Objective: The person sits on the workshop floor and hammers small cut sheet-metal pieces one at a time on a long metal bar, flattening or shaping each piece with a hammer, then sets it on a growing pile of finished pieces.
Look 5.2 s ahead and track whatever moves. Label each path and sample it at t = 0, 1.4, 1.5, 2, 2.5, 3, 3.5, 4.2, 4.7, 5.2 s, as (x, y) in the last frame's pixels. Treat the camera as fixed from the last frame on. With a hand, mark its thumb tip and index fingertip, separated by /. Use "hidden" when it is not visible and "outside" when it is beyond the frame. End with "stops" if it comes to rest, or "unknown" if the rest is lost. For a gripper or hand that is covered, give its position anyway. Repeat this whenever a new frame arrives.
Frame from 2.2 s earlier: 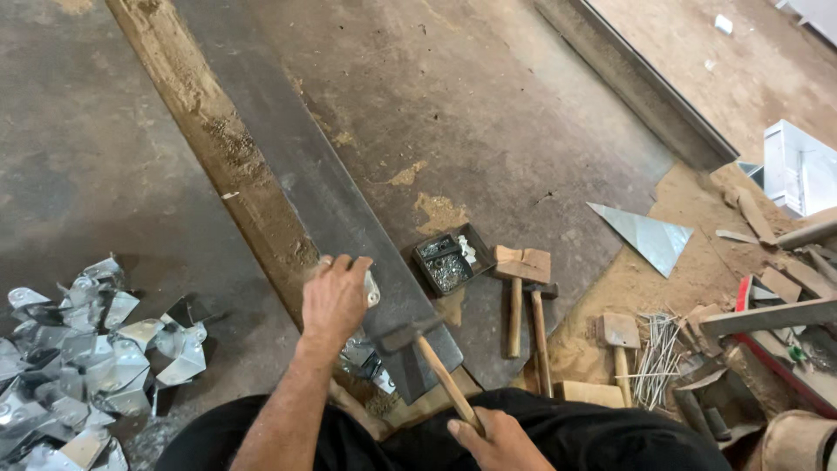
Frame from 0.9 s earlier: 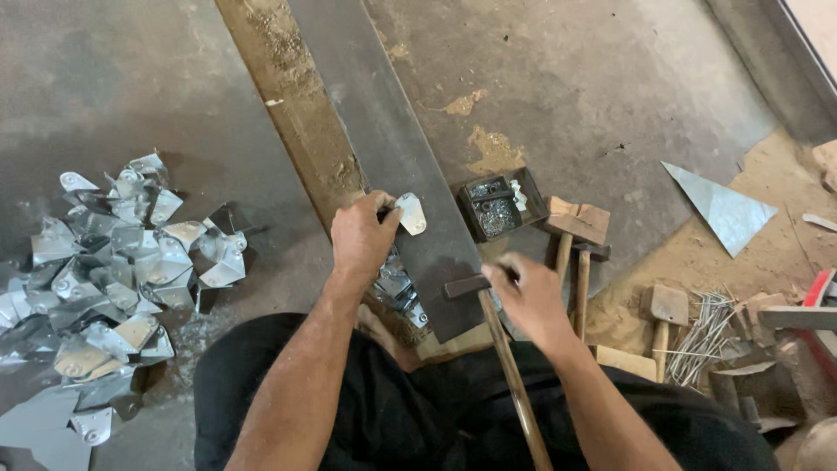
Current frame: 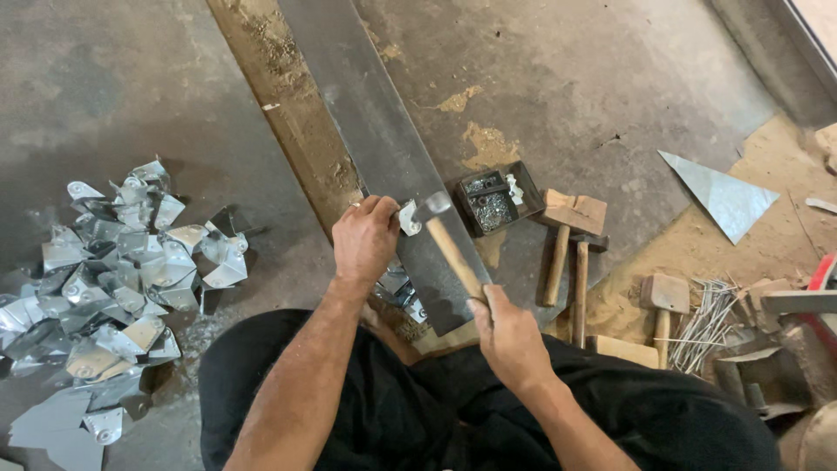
metal hammer with long wooden handle: (451, 255) (494, 332) (494, 332) (494, 332) (494, 332) (500, 330) (484, 271) (461, 269) (476, 273) (522, 363)
bent sheet-metal corner bracket: hidden hidden hidden (365, 240) (369, 191) (406, 218) (412, 227) (411, 227) (412, 227) (423, 238)
left hand: (396, 217)/(392, 213) (355, 248)/(361, 245) (360, 253)/(361, 249) (346, 249)/(346, 252) (360, 192)/(351, 187) (398, 217)/(390, 210) (399, 221)/(393, 221) (397, 226)/(393, 223) (399, 229)/(394, 225) (417, 214)/(430, 205)
right hand: (477, 302)/(486, 286) (528, 332)/(521, 317) (524, 324)/(519, 315) (427, 237)/(426, 239) (466, 267)/(473, 260) (509, 376)/(514, 372) (502, 325)/(511, 314) (482, 312)/(490, 311) (474, 316)/(487, 310) (553, 347)/(543, 330)

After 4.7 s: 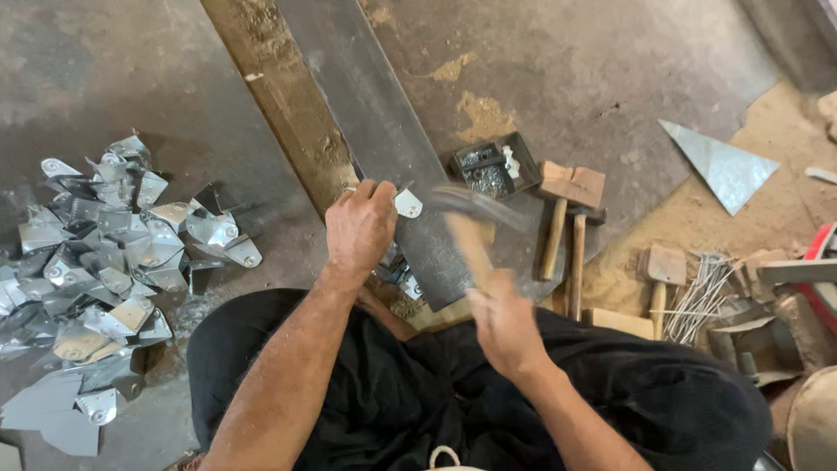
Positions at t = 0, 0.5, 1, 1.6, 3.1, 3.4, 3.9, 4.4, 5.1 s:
metal hammer with long wooden handle: (471, 249) (518, 337) (518, 337) (518, 337) (518, 319) (486, 247) (473, 245) (482, 235) (489, 326)
bent sheet-metal corner bracket: (405, 203) (417, 213) (388, 179) (387, 173) (408, 205) (409, 207) (409, 207) (407, 205) (235, 197)
left hand: (392, 205)/(387, 201) (410, 190)/(424, 180) (383, 184)/(379, 174) (386, 175)/(373, 176) (403, 199)/(394, 196) (395, 203)/(392, 201) (397, 204)/(395, 202) (395, 206)/(393, 197) (303, 198)/(306, 179)
right hand: (469, 292)/(483, 286) (549, 321)/(539, 305) (457, 229)/(460, 230) (421, 216)/(428, 217) (512, 343)/(519, 338) (498, 282)/(501, 261) (479, 280)/(486, 257) (499, 265)/(493, 265) (518, 310)/(512, 305)

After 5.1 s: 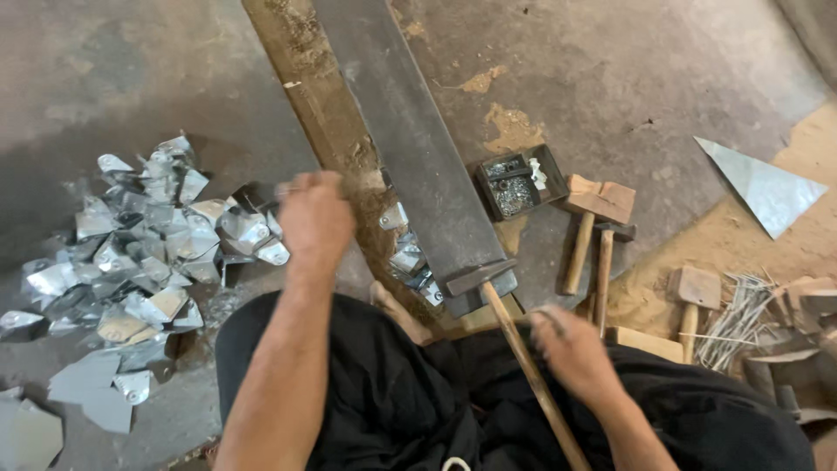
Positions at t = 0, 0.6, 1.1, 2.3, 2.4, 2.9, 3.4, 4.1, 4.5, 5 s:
metal hammer with long wooden handle: (510, 334) (510, 334) (510, 334) (500, 284) (497, 258) (484, 254) (513, 237) (507, 329) stops
bent sheet-metal corner bracket: (268, 196) (245, 225) stops
bent sheet-metal corner bracket: hidden hidden (367, 180) (423, 211) (425, 212) (427, 214) (425, 211) (423, 205) (434, 228) (417, 184)
left hand: (331, 201)/(335, 183) (369, 219)/(368, 217) (362, 179)/(358, 167) (415, 209)/(404, 206) (414, 208)/(404, 206) (413, 207)/(407, 206) (413, 211)/(405, 207) (412, 199)/(418, 197) (429, 224)/(425, 205) (406, 184)/(398, 184)
right hand: (538, 323)/(533, 317) (543, 305)/(537, 306) (482, 255)/(484, 250) (510, 329)/(510, 320) (512, 305)/(516, 292) (494, 297)/(503, 283) (526, 293)/(525, 291) (538, 321)/(540, 335) (473, 351)/(458, 352) (454, 229)/(457, 230)

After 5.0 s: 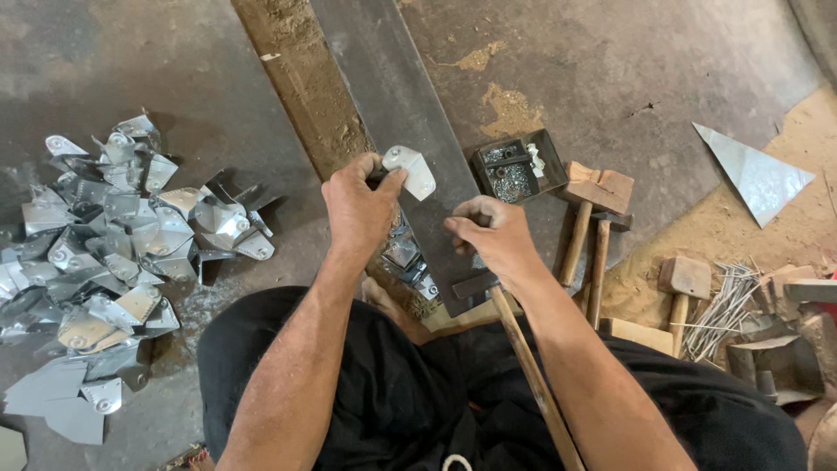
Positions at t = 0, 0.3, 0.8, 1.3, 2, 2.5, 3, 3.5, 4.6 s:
metal hammer with long wooden handle: (515, 340) (515, 340) (514, 336) (496, 250) (469, 244) (575, 275) (500, 323) stops
bent sheet-metal corner bracket: (409, 170) (407, 171) (419, 193) (424, 201) (424, 198) (422, 199) (246, 175) (277, 218) (277, 218)
left hand: (398, 172)/(390, 171) (398, 169)/(388, 168) (412, 189)/(402, 183) (412, 194)/(402, 191) (411, 197)/(405, 192) (412, 195)/(405, 189) (311, 176)/(289, 158) (360, 176)/(354, 161) (407, 187)/(406, 160)
right hand: (449, 219)/(451, 220) (423, 214)/(437, 207) (501, 357)/(532, 333) (502, 290)/(506, 277) (478, 279)/(491, 263) (508, 292)/(515, 280) (524, 262)/(532, 265) (511, 199)/(508, 200) (506, 191)/(500, 186)

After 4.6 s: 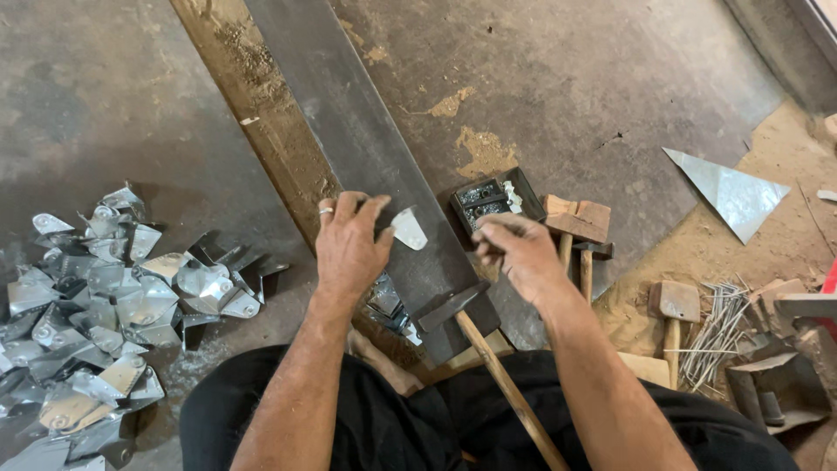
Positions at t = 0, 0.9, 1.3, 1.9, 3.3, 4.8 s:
metal hammer with long wooden handle: (490, 362) (491, 355) (486, 323) (460, 287) (498, 324) (518, 383)
bent sheet-metal corner bracket: (405, 229) (396, 233) (396, 239) (399, 243) (376, 242) (402, 238)
left hand: (390, 232)/(387, 206) (384, 228)/(378, 222) (384, 235)/(377, 231) (387, 240)/(380, 239) (365, 232)/(367, 221) (396, 233)/(388, 227)
right hand: (488, 227)/(482, 223) (493, 391)/(520, 371) (506, 363)/(512, 366) (480, 330)/(494, 324) (513, 370)/(519, 384) (498, 318)/(509, 308)

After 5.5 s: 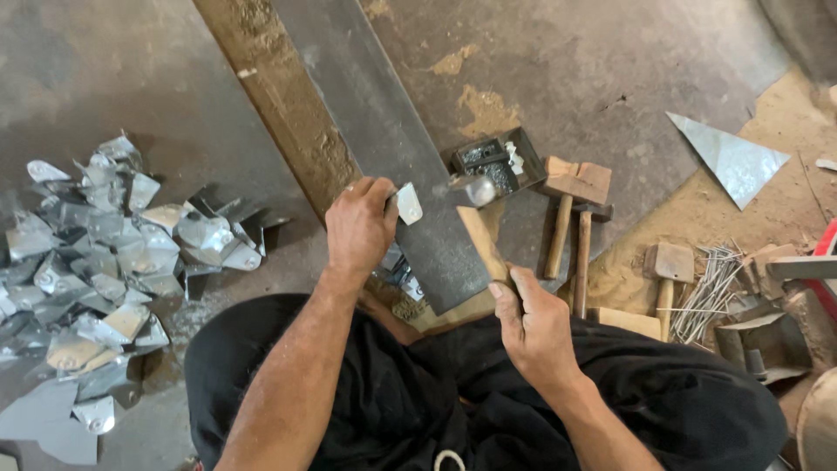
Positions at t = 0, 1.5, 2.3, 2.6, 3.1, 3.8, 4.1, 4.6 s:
metal hammer with long wooden handle: (484, 246) (497, 300) (507, 321) stops
bent sheet-metal corner bracket: (405, 203) (212, 202) (253, 224) (268, 231) stops
bent sheet-metal corner bracket: hidden hidden hidden hidden (332, 194) (387, 202) (413, 190) (381, 178)
left hand: (396, 200)/(389, 195) (287, 213)/(271, 176) (315, 240)/(316, 198) (185, 239)/(184, 222) (352, 186)/(343, 183) (380, 196)/(371, 189) (402, 187)/(392, 179) (372, 178)/(363, 174)
right hand: (494, 287)/(498, 269) (503, 314)/(504, 338) (524, 294)/(517, 277) (525, 292)/(519, 277) (521, 285)/(515, 286) (509, 291)/(502, 281) (526, 279)/(520, 280) (412, 214)/(426, 206)

